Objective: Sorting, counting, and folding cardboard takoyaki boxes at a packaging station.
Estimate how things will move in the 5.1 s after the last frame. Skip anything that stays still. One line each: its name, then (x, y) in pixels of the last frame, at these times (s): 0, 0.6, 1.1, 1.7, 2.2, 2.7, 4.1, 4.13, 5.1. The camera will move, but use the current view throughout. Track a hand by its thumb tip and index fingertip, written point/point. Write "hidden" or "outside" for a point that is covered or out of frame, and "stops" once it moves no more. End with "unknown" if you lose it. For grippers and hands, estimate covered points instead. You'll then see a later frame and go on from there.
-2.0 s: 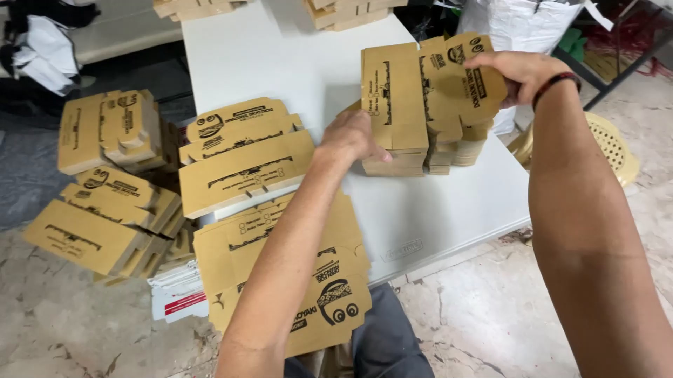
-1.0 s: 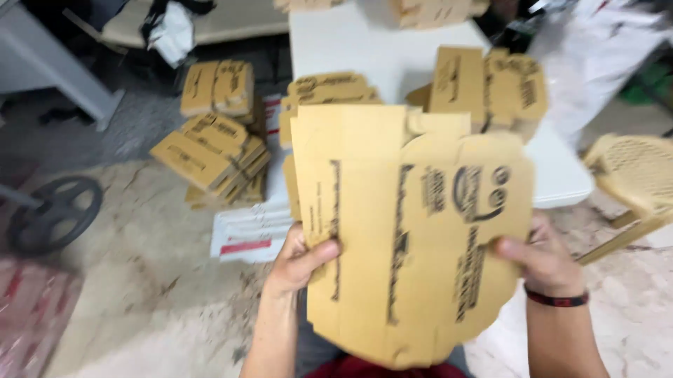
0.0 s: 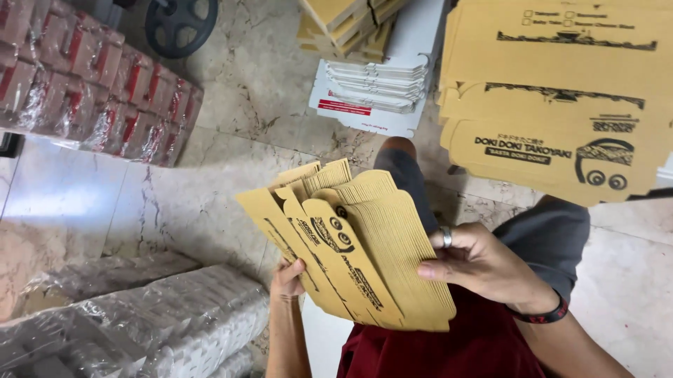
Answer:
bunch of flat kraft takoyaki boxes: (349, 247) (356, 249) (362, 250) (367, 258) (361, 249) (368, 255) (371, 245) stops
left hand: (307, 258)/(307, 233) (310, 259)/(317, 232) (314, 260)/(320, 235) (311, 262)/(317, 236) (314, 260)/(318, 236) (316, 262)/(321, 236) (316, 263)/(320, 239) (316, 263)/(319, 243) (320, 265)/(324, 238)
right hand: (419, 270)/(428, 276) (424, 267)/(411, 259) (421, 242)/(432, 169) (414, 272)/(415, 265) (419, 263)/(409, 222) (410, 266)/(396, 249) (425, 244)/(408, 220) (422, 253)/(409, 218) (431, 247)/(411, 220)

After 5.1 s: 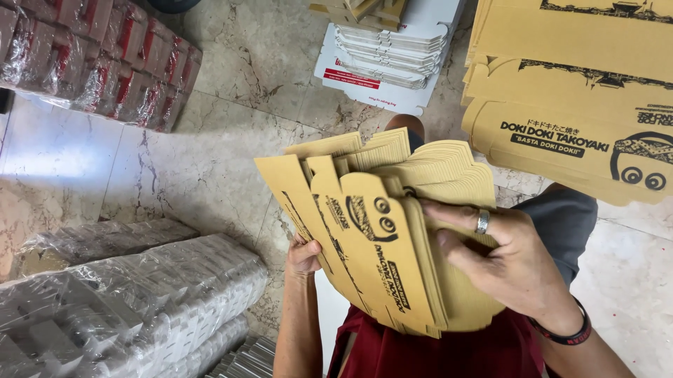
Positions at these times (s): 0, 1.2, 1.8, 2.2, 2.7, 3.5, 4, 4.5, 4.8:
bunch of flat kraft takoyaki boxes: (381, 231) (394, 238) (367, 226) (455, 204) (606, 92) (601, 87) stops
thin bunch of flat kraft takoyaki boxes: hidden hidden hidden (360, 214) (347, 163) outside outside stops
left hand: (320, 246)/(325, 218) (328, 246)/(334, 218) (337, 244)/(341, 217) (336, 224)/(343, 203) (313, 187)/(315, 165) outside (663, 354)/(663, 331) unknown
right hand: (443, 240)/(424, 210) (423, 283)/(427, 210) (391, 253)/(392, 250) (495, 256)/(480, 259) (631, 171)/(603, 149) unknown

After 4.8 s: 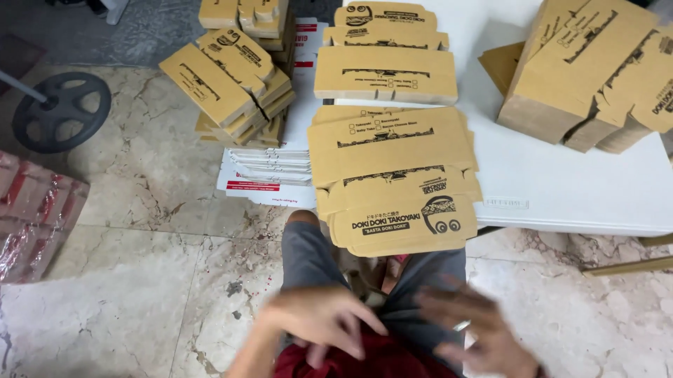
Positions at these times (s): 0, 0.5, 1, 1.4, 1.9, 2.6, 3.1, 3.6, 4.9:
bunch of flat kraft takoyaki boxes: (394, 178) (392, 177) (416, 149) (423, 118) (435, 110) (436, 121) (431, 122) outside (399, 43)
left hand: (358, 345)/(384, 324) (348, 143)/(334, 139) (351, 132)/(328, 114) (352, 131)/(320, 82) (354, 142)/(310, 85) (337, 127)/(277, 44) (344, 143)/(318, 97) outside outside/(389, 4)
right hand: (443, 339)/(426, 308) (447, 148)/(467, 149) (478, 118)/(486, 133) (494, 133)/(528, 92) (517, 125)/(528, 88) (526, 129)/(534, 98) (525, 132)/(530, 101) outside (393, 106)/(403, 119)

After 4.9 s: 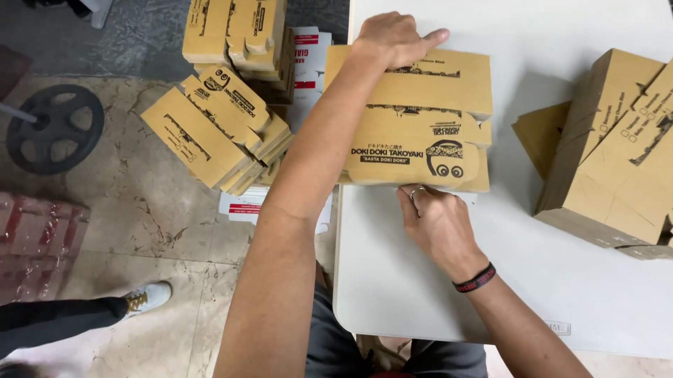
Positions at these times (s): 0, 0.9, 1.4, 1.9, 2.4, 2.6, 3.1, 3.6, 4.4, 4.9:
thin bunch of flat kraft takoyaki boxes: (631, 158) (668, 174) hidden hidden hidden hidden hidden hidden hidden hidden
thick bunch of flat kraft takoyaki boxes: (615, 178) (615, 178) (644, 167) (666, 163) outside (661, 196) (443, 253) (446, 240) (408, 222) (449, 235)
left hand: (450, 30)/(400, 63) (672, 131)/(621, 134) (634, 163)/(625, 145) (629, 165)/(605, 151) outside (553, 216)/(573, 97) (368, 312)/(342, 254) (370, 296)/(356, 250) (382, 283)/(360, 251) (377, 285)/(357, 247)
right hand: (405, 194)/(416, 207) outside outside outside outside outside outside/(532, 269) (538, 352)/(591, 245) outside (445, 328)/(472, 265)

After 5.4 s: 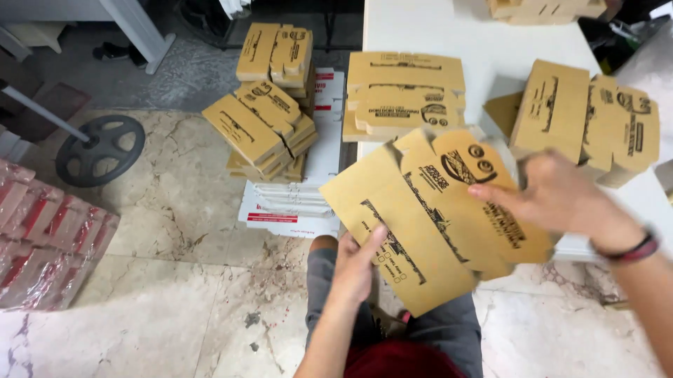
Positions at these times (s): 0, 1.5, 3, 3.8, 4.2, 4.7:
thick bunch of flat kraft takoyaki boxes: (436, 215) (355, 337) (363, 341) (367, 335) (367, 336) (374, 331)
left hand: (379, 232)/(386, 220) (342, 261)/(337, 274) (283, 291)/(292, 323) (287, 289)/(295, 321) (288, 290)/(296, 321) (294, 289)/(300, 320)
right hand: (474, 199)/(529, 208) (350, 301)/(377, 286) (409, 345)/(398, 341) (410, 344)/(400, 325) (407, 340)/(397, 326) (414, 339)/(399, 310)

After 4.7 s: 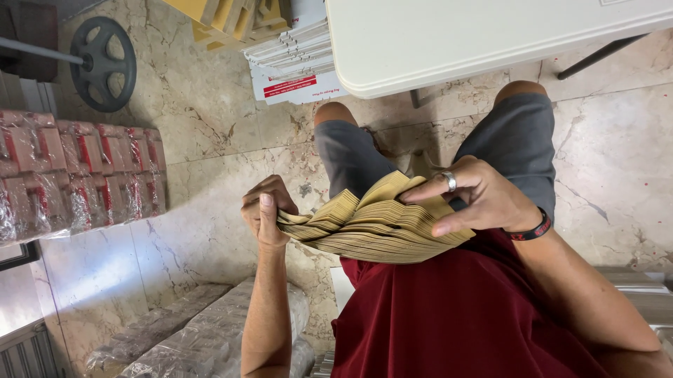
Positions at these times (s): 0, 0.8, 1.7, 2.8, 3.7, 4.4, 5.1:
thick bunch of flat kraft takoyaki boxes: (375, 223) (378, 222) (363, 232) (360, 234) (354, 235) (354, 238) (357, 243)
left hand: (265, 194)/(294, 219) (268, 194)/(296, 219) (254, 216)/(285, 234) (251, 221)/(284, 238) (255, 217)/(283, 233) (255, 216)/(284, 234) (243, 201)/(244, 223)
right hand: (425, 228)/(400, 196) (424, 218)/(405, 195) (410, 235)/(384, 209) (408, 217)/(385, 196) (401, 246)/(387, 238) (399, 254)/(392, 245) (403, 247)/(407, 240)

